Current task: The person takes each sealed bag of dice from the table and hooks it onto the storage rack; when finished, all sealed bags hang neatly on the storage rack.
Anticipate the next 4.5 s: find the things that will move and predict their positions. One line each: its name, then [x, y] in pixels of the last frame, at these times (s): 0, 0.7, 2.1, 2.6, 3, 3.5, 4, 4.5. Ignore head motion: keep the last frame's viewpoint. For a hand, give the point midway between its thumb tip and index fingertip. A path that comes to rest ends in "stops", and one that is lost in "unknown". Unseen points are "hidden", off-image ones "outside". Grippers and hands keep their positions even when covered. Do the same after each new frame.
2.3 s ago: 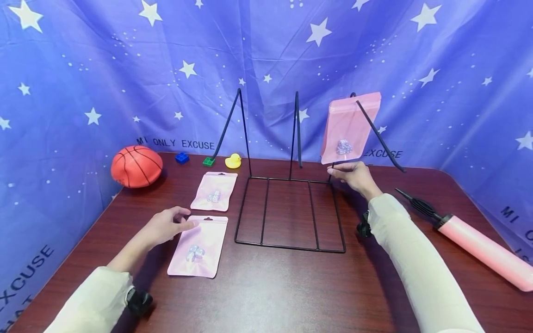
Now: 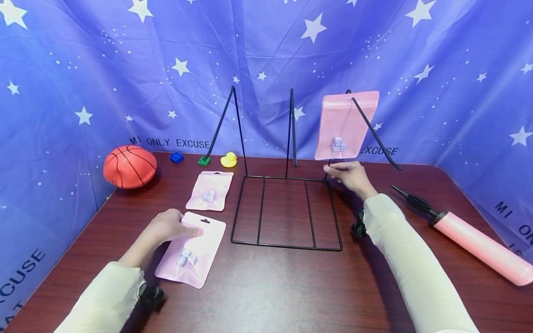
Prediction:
pink sealed bag of dice: [192, 249] [192, 248] [211, 204] [211, 197] [209, 189] [210, 184] [216, 171] [220, 159]
left hand: [193, 233] [193, 228] [198, 191] [192, 181] [190, 170] [192, 164] [200, 155] [207, 145]

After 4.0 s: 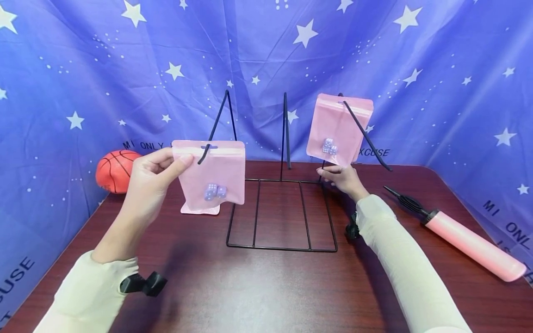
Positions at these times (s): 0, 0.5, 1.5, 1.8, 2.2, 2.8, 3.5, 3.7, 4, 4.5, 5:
pink sealed bag of dice: [211, 174] [215, 162] [223, 141] [225, 136] [226, 131] [227, 124] stops
left hand: [195, 158] [202, 148] [209, 123] [211, 119] [213, 115] [215, 107] [216, 105] [210, 107] [202, 124] [190, 149] [191, 167]

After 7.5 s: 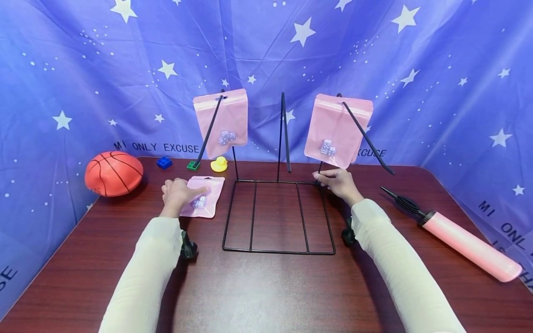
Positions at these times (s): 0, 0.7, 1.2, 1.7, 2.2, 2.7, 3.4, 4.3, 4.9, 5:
left hand: [197, 189] [191, 182] [192, 177] [193, 175] [193, 172] [195, 172] [197, 177] [186, 177] [177, 173] [175, 171]

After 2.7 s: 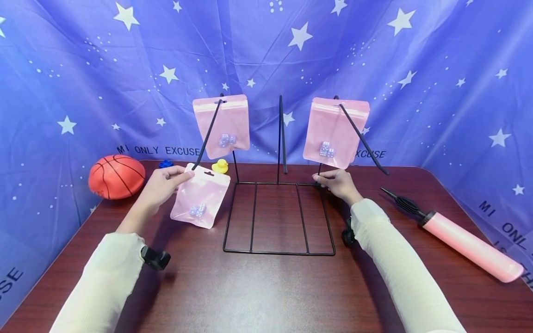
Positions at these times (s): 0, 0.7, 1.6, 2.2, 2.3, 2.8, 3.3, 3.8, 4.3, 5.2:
pink sealed bag of dice: [201, 196] [204, 196] [201, 194] [200, 194] [199, 193] [194, 189] [198, 182] [199, 180] [198, 178] [200, 170]
left hand: [196, 174] [197, 179] [186, 178] [177, 175] [175, 172] [169, 167] [174, 164] [176, 161] [177, 157] [182, 148]

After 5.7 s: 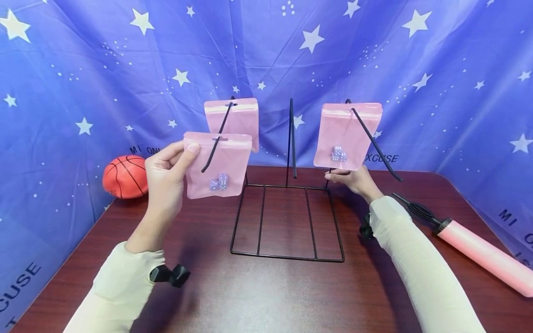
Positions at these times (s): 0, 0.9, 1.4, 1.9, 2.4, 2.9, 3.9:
pink sealed bag of dice: [217, 166] [230, 150] [233, 144] [235, 138] [236, 133] [234, 130] [233, 130]
left hand: [201, 144] [213, 131] [217, 124] [219, 119] [220, 115] [217, 112] [215, 111]

